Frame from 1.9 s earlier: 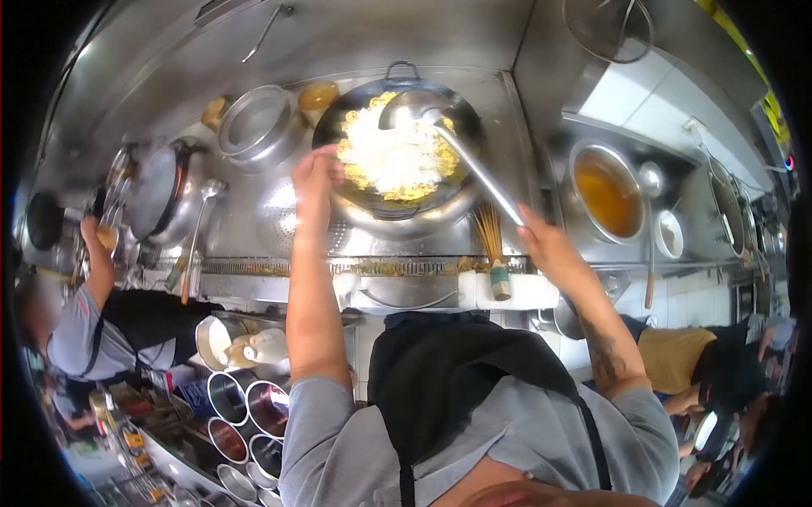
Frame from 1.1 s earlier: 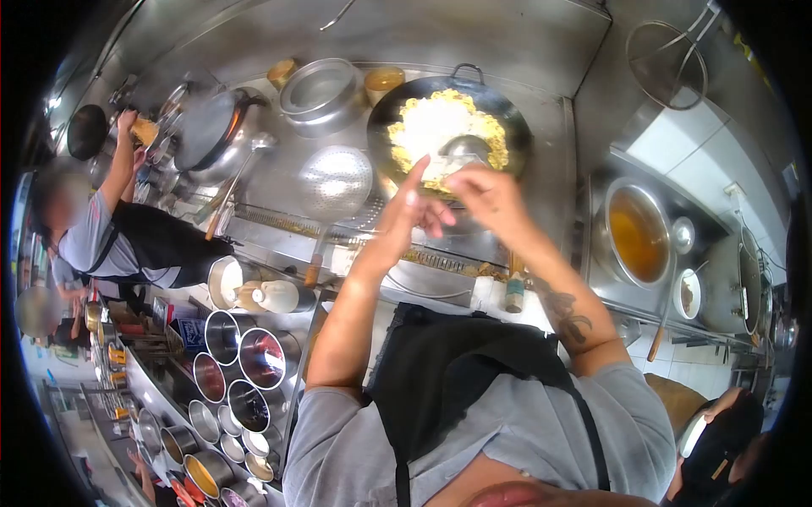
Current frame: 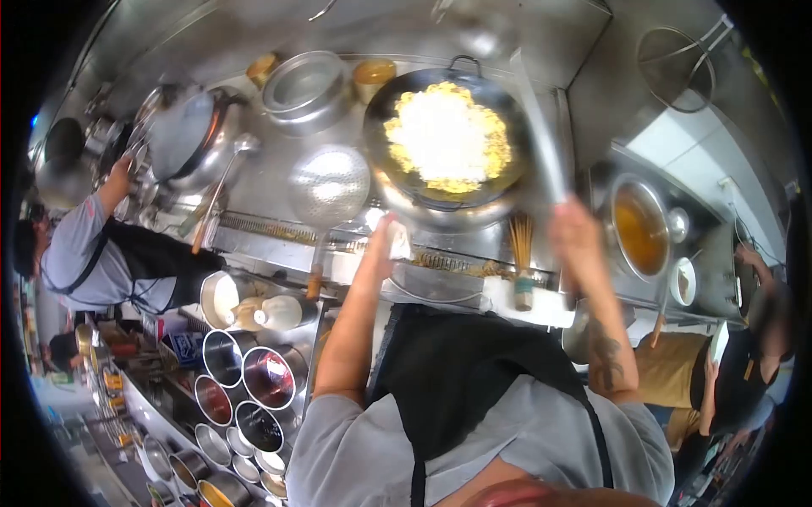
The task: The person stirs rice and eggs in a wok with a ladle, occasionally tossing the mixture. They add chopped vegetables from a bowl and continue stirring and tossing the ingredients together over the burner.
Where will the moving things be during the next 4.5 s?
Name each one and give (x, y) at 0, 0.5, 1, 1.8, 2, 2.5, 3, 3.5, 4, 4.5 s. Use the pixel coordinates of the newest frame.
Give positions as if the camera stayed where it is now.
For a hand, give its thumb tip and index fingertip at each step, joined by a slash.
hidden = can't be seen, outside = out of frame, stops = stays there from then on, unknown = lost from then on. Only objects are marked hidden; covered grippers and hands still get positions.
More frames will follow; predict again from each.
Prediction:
black wok with rice and eggs: (447, 137) (449, 137) (445, 136) (440, 145) (443, 137) (447, 139) (448, 137) (448, 137) (450, 139) (450, 164)
long metal ladle with wooden grip: (540, 133) (513, 140) (499, 179) (501, 153) (494, 165) (501, 166) (514, 146) (510, 189) (491, 204) (504, 211)
small white cloth: (396, 236) (432, 205) (416, 200) (417, 202) (417, 202) (422, 200) (422, 198) (424, 199) (424, 199) (438, 222)
left hand: (388, 218)/(403, 224) (428, 188)/(432, 192) (434, 189)/(437, 189) (435, 188)/(435, 188) (435, 188)/(434, 188) (433, 191)/(433, 191) (435, 193)/(433, 193) (432, 190)/(431, 191) (432, 191)/(431, 192) (443, 215)/(447, 214)
right hand: (562, 210)/(552, 201) (530, 205)/(533, 189) (531, 223)/(530, 204) (526, 203)/(528, 185) (536, 212)/(534, 196) (549, 225)/(547, 198) (539, 203)/(545, 182) (541, 241)/(544, 221) (517, 249)/(520, 232) (552, 265)/(544, 246)

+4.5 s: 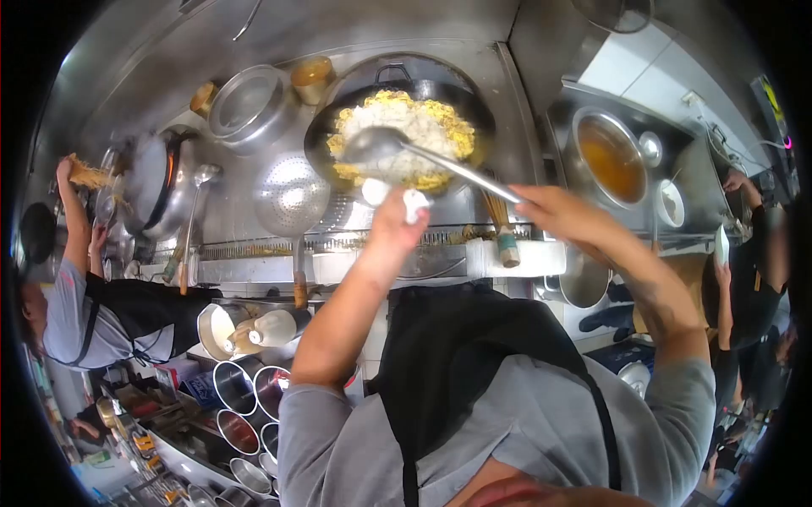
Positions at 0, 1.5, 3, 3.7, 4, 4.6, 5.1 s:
black wok with rice and eggs: (398, 139) (402, 111) (437, 111) (390, 111) stops
long metal ladle with wooden grip: (459, 170) (458, 135) (500, 98) (390, 61) (360, 54) (386, 49) (435, 49)
small white cloth: (398, 198) (385, 183) (389, 198) (378, 374) (377, 400) (374, 383) (359, 359)
left hand: (403, 190)/(407, 189) (397, 176)/(398, 176) (390, 178)/(398, 180) (391, 379)/(377, 376) (389, 395)/(385, 392) (384, 385)/(384, 384) (367, 351)/(365, 348)
right hand: (523, 211)/(510, 195) (489, 169)/(486, 157) (505, 100)/(504, 88) outside outside/(332, 4) outside outside

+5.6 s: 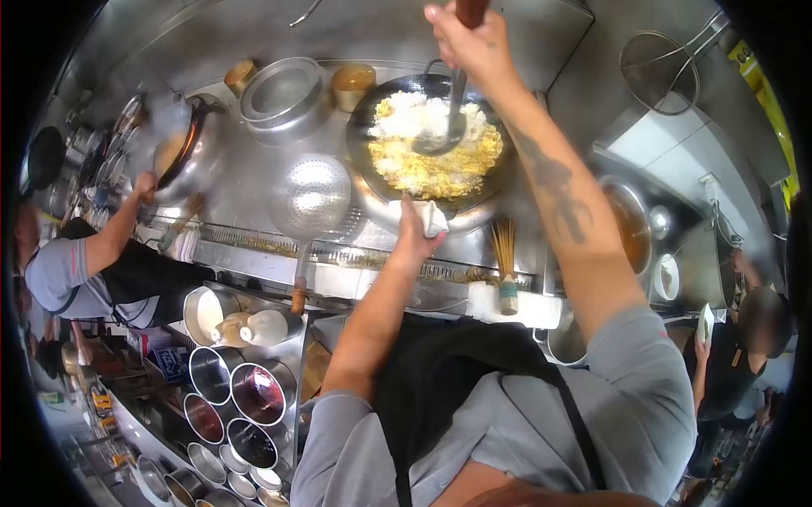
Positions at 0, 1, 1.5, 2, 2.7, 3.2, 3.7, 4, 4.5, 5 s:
black wok with rice and eggs: (433, 143) (433, 141) (430, 165) (428, 142) (429, 136) (421, 137) (423, 137) (424, 139) (428, 157) (429, 153)
long metal ladle with wooden grip: (457, 89) (466, 102) (461, 123) (512, 54) (465, 59) (400, 76) (429, 100) (446, 111) (479, 92) (488, 112)
small white cloth: (430, 218) (420, 211) (420, 225) (411, 208) (409, 208) (410, 207) (410, 206) (410, 207) (419, 230) (411, 214)
left hand: (409, 195)/(431, 203) (431, 203)/(431, 203) (422, 214)/(430, 215) (419, 203)/(420, 203) (416, 203)/(420, 205) (420, 203)/(422, 205) (422, 201)/(422, 203) (421, 207)/(420, 209) (428, 219)/(433, 218) (423, 208)/(423, 207)
right hand: (429, 14)/(441, 30) (461, 54)/(470, 65) (499, 10)/(496, 29) unknown

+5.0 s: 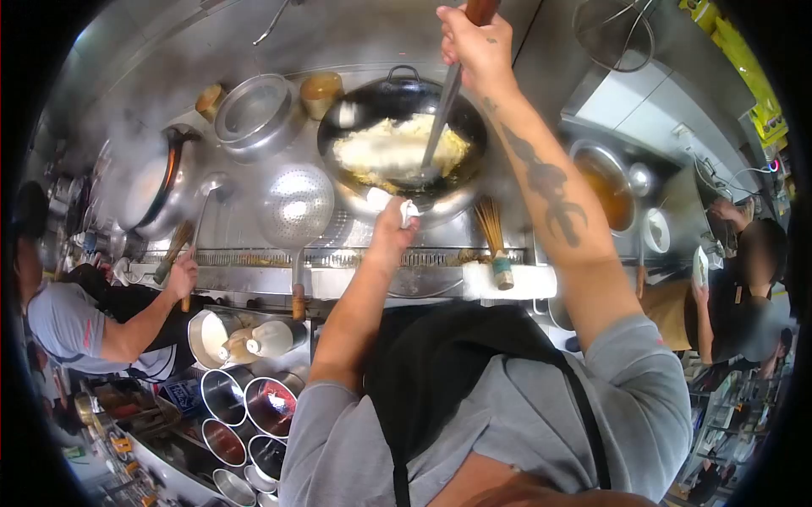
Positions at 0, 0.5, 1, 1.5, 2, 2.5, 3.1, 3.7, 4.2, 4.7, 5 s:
black wok with rice and eggs: (402, 143) (399, 132) (396, 131) (399, 130) (400, 130) (398, 131) (403, 148) (405, 161) (403, 138) (398, 129) (398, 130)
long metal ladle with wooden grip: (449, 91) (444, 56) (374, 72) (447, 56) (460, 88) (422, 68) (434, 86) (443, 88) (481, 44) (420, 43) (400, 63)
small white cloth: (395, 204) (394, 199) (394, 199) (394, 198) (395, 200) (394, 200) (402, 216) (402, 229) (394, 202) stops
right hand: (446, 9)/(455, 18) outside (332, 31)/(348, 34) outside/(445, 4) (468, 41)/(468, 47) (402, 1)/(411, 14) (446, 14)/(449, 27) outside unknown

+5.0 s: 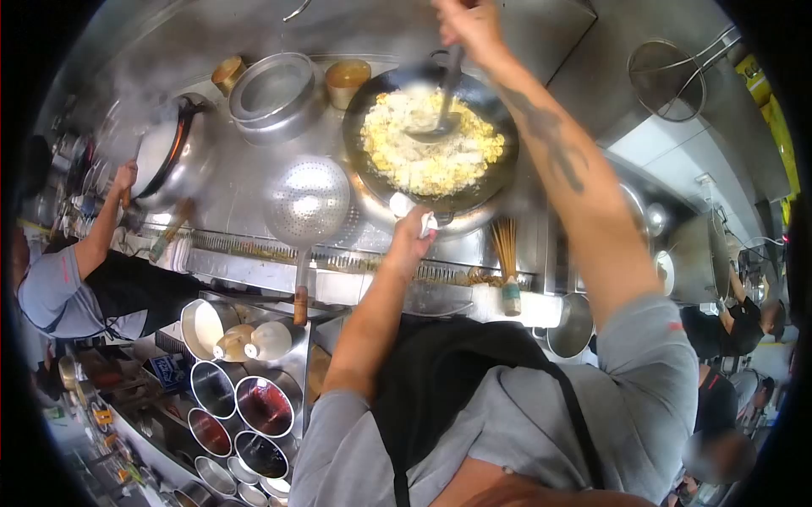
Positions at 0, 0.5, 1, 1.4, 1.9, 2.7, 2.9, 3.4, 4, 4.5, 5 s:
black wok with rice and eggs: (431, 139) (433, 139) (432, 142) (430, 144) (427, 146) (435, 144) (437, 144) (441, 177) (436, 164) (431, 142) (427, 138)
long metal ladle with wooden grip: (453, 74) (508, 91) (491, 117) (449, 119) (433, 107) (494, 95) (469, 96) (477, 120) (478, 143) (565, 71) (461, 121)
small white cloth: (415, 212) (416, 213) (418, 213) (416, 213) (418, 213) (420, 214) (419, 213) (424, 236) (416, 237) (417, 214) (415, 212)
left hand: (428, 207)/(426, 210) (428, 207)/(427, 209) (427, 207)/(428, 209) (427, 208)/(427, 210) (428, 208)/(428, 209) (431, 207)/(430, 210) (429, 207)/(429, 209) (429, 228)/(435, 224) (423, 237)/(428, 236) (427, 208)/(427, 210) (425, 202)/(425, 205)
right hand: (441, 3)/(448, 14) (517, 38)/(520, 47) (477, 57)/(484, 74) (414, 55)/(425, 69) (400, 56)/(414, 68) (507, 3)/(520, 29) (460, 36)/(469, 45) (512, 17)/(511, 30) (493, 59)/(497, 70) unknown

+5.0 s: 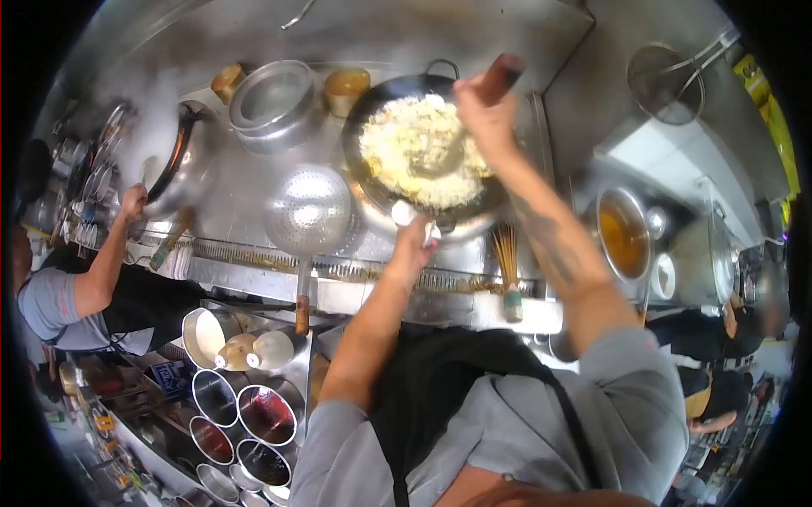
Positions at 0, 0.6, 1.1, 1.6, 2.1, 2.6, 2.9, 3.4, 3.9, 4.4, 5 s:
black wok with rice and eggs: (428, 147) (434, 148) (434, 148) (430, 149) (426, 151) (433, 147) (435, 150) (437, 171) (440, 179) (434, 153) (434, 150)
long metal ladle with wooden grip: (462, 131) (523, 106) (537, 131) (460, 99) (409, 97) (485, 105) (496, 108) (484, 134) (489, 148) (565, 80) (480, 92)
small white cloth: (416, 221) (421, 225) (419, 225) (417, 222) (419, 223) (419, 222) (418, 223) (419, 266) (418, 247) (414, 222) (413, 222)
left hand: (425, 211)/(426, 213) (431, 219)/(433, 219) (428, 217)/(428, 218) (428, 218)/(428, 220) (431, 221)/(432, 224) (432, 217)/(430, 220) (429, 217)/(430, 218) (428, 259)/(432, 258) (425, 247)/(431, 248) (425, 215)/(425, 217) (422, 218)/(424, 220)
right hand: (461, 72)/(465, 85) (529, 51)/(536, 60) (567, 68)/(576, 82) (426, 40)/(437, 51) (377, 47)/(393, 58) (474, 33)/(482, 44) (498, 30)/(508, 50) (510, 41)/(504, 57) (505, 55)/(514, 69) outside/(658, 11) (480, 26)/(484, 37)

